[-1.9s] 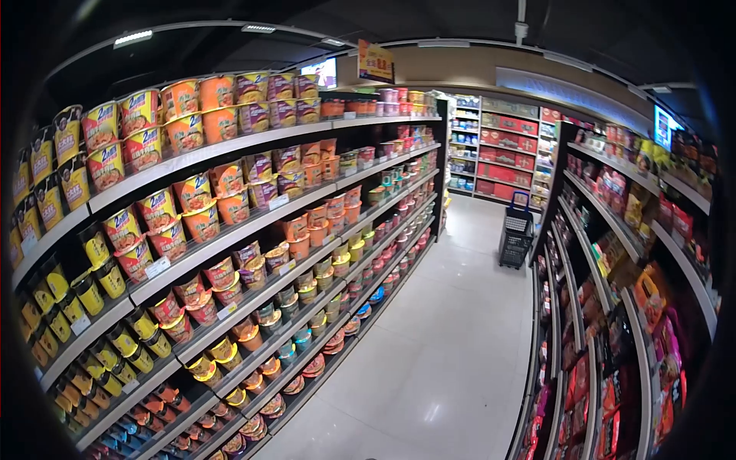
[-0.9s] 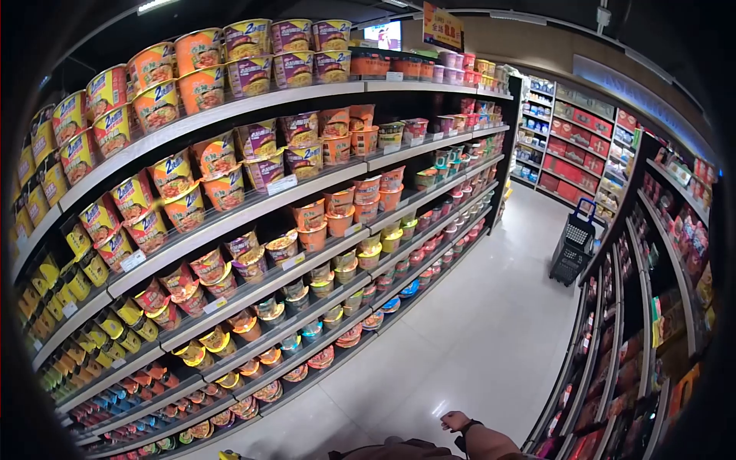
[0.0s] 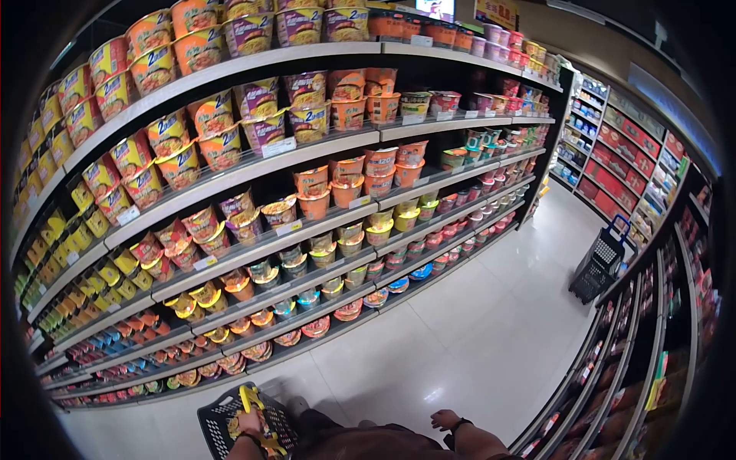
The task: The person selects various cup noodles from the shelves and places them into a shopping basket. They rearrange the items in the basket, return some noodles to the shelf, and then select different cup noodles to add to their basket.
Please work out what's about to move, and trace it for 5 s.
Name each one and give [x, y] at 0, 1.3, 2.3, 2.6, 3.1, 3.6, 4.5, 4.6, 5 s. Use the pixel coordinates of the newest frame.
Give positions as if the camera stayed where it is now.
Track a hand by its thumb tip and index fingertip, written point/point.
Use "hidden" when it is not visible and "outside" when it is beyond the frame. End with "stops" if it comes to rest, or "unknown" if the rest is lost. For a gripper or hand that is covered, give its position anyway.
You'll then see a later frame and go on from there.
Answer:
black shopping basket with yellow handle: [244, 424] [256, 416] [247, 404] [240, 401] [250, 407] stops
purple and yellow instant noodle bowl: hidden [251, 410] [246, 393] [240, 388] [251, 395] [251, 395] [254, 399] [248, 396] [255, 400]
left hand: [254, 405]/[258, 413] [283, 414]/[286, 424] [282, 426]/[274, 432] [271, 416]/[280, 430] [251, 415]/[253, 415] [251, 402]/[250, 413] stops
right hand: [431, 417]/[431, 419] [432, 421]/[433, 424] [417, 415]/[418, 417] [413, 412]/[414, 415] [421, 405]/[422, 403] [393, 396]/[395, 391] [359, 377]/[370, 379] [367, 380]/[377, 380] [374, 377]/[383, 378]

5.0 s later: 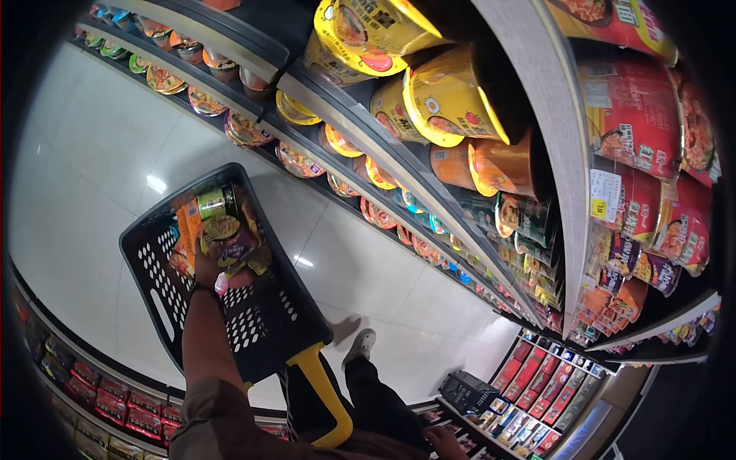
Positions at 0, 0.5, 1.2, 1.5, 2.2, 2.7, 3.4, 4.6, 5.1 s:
black shopping basket with yellow handle: [222, 264] [222, 264] [222, 264] [222, 264] [222, 264] [219, 273] [216, 270] [210, 259] [211, 253]
purple and yellow instant noodle bowl: [228, 239] [214, 277] [519, 419] [538, 408] [622, 348] [640, 320] [636, 296] [633, 286] [632, 284]
left hand: [216, 244]/[200, 235] [194, 287]/[189, 270] [480, 416]/[474, 386] [521, 397]/[511, 382] [506, 400]/[491, 375] [389, 408]/[385, 400] [373, 413]/[368, 409] [334, 401]/[334, 392] [329, 392]/[329, 383]
right hand: [426, 432]/[423, 430] [422, 417]/[418, 412] [502, 422]/[551, 381] [511, 424]/[562, 382] [598, 371]/[612, 348] [636, 330]/[638, 317] [640, 297]/[637, 297] [626, 290]/[630, 290] [619, 289]/[628, 289]

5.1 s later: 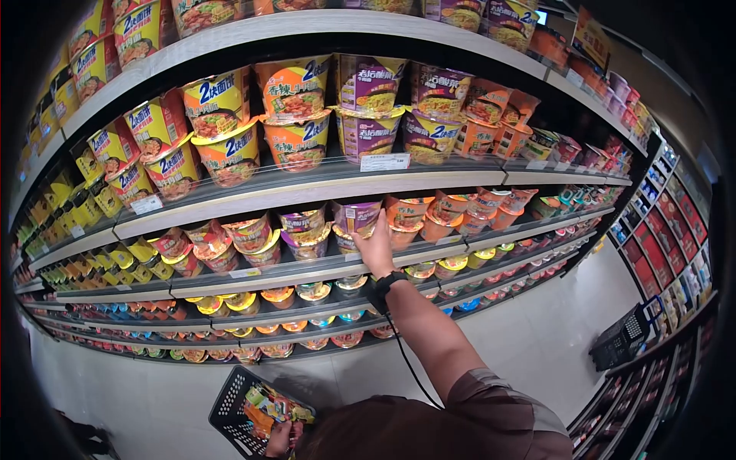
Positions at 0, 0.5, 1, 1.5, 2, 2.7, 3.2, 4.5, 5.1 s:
black shopping basket with yellow handle: [260, 413] [261, 412] [265, 415] [267, 414] [259, 421] [250, 431] [260, 434] [293, 443] [257, 436]
green instant noodle cup: hidden hidden hidden hidden [250, 403] [224, 421] [234, 422] [270, 426] [231, 427]
left hand: [286, 422]/[295, 423] [291, 435]/[288, 434] [294, 433]/[293, 434] [283, 452]/outside [286, 453]/outside [292, 459]/outside outside outside outside
right hand: [354, 235]/[385, 209] [400, 283]/[403, 273] [428, 320]/[425, 320] [429, 366]/[428, 368] [448, 409]/[448, 409] outside/[292, 452] outside/[310, 459] outside [301, 443]/[309, 442]

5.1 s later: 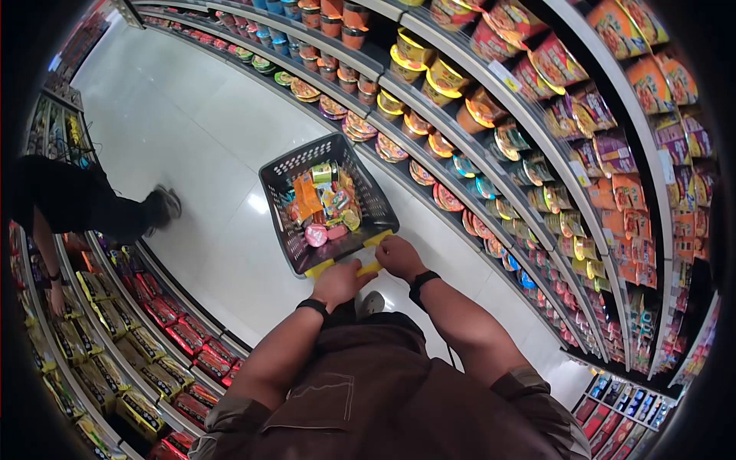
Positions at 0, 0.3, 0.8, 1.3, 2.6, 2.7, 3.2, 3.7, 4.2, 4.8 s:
black shopping basket with yellow handle: [327, 204] [312, 189] [282, 143] [249, 91] [171, 54] [170, 52] [159, 38] [138, 42] [125, 47] [125, 35]
green instant noodle cup: [323, 174] [304, 159] [274, 120] [247, 72] [170, 47] [169, 45] [160, 31] [137, 37] [125, 42] [127, 30]
left hand: [375, 275]/[357, 273] [366, 253]/[350, 254] [335, 181]/[322, 190] [282, 124]/[270, 138] [181, 64]/[184, 73] [179, 62]/[181, 72] [164, 50]/[162, 59] [146, 43]/[146, 50] [130, 48]/[131, 54] [121, 46]/[120, 52]
right hand: [378, 250]/[383, 254] [369, 227]/[375, 231] [335, 166]/[342, 169] [281, 107]/[290, 112] [198, 48]/[203, 54] [196, 46]/[201, 52] [173, 35]/[175, 40] [158, 32]/[159, 35] [143, 38]/[146, 40] [131, 34]/[133, 37]

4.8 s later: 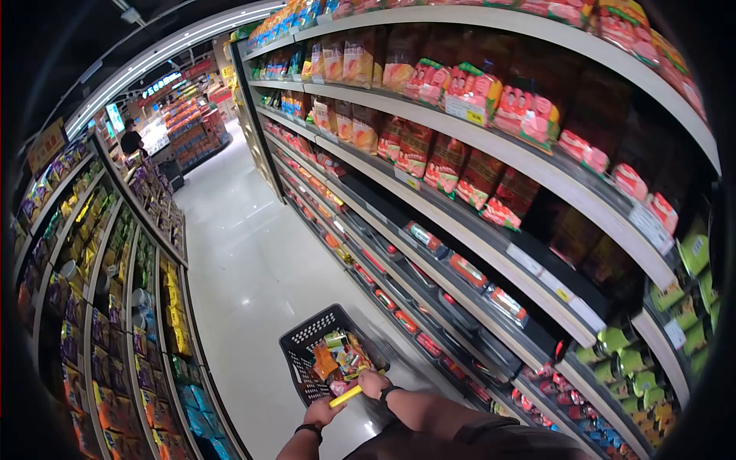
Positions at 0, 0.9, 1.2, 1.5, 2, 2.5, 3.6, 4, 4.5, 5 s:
black shopping basket with yellow handle: [333, 356] [276, 284] [260, 267] [256, 253] [252, 226] [244, 209] [234, 184] [240, 175] [239, 175] [233, 182]
green instant noodle cup: [335, 340] [273, 272] [258, 257] [255, 244] [254, 218] [245, 203] [237, 178] [247, 169] [249, 169] [245, 175]
left hand: [345, 405]/[335, 402] [278, 320]/[277, 313] [265, 299]/[266, 294] [258, 284]/[259, 279] [244, 253]/[244, 250] [234, 234]/[234, 231] [218, 202]/[219, 200] [220, 194]/[221, 193] [214, 191]/[214, 192] [202, 194]/[202, 194]
right hand: [358, 375]/[360, 377] [302, 291]/[311, 293] [287, 277]/[301, 278] [282, 260]/[293, 263] [263, 231]/[273, 235] [254, 214]/[260, 220] [236, 190]/[243, 197] [229, 186]/[239, 191] [224, 189]/[228, 193] [229, 185]/[232, 188]

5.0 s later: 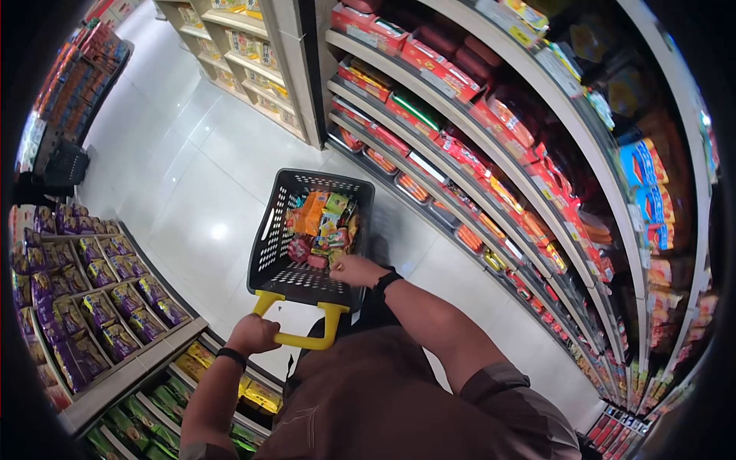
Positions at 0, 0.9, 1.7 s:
black shopping basket with yellow handle: [312, 239] [316, 232] [311, 219]
green instant noodle cup: [337, 205] [336, 201] [320, 190]
left hand: [276, 341]/[269, 335] [281, 337]/[276, 329] [294, 337]/[277, 325]
right hand: [332, 275]/[336, 269] [338, 214]/[346, 197] [321, 204]/[335, 190]

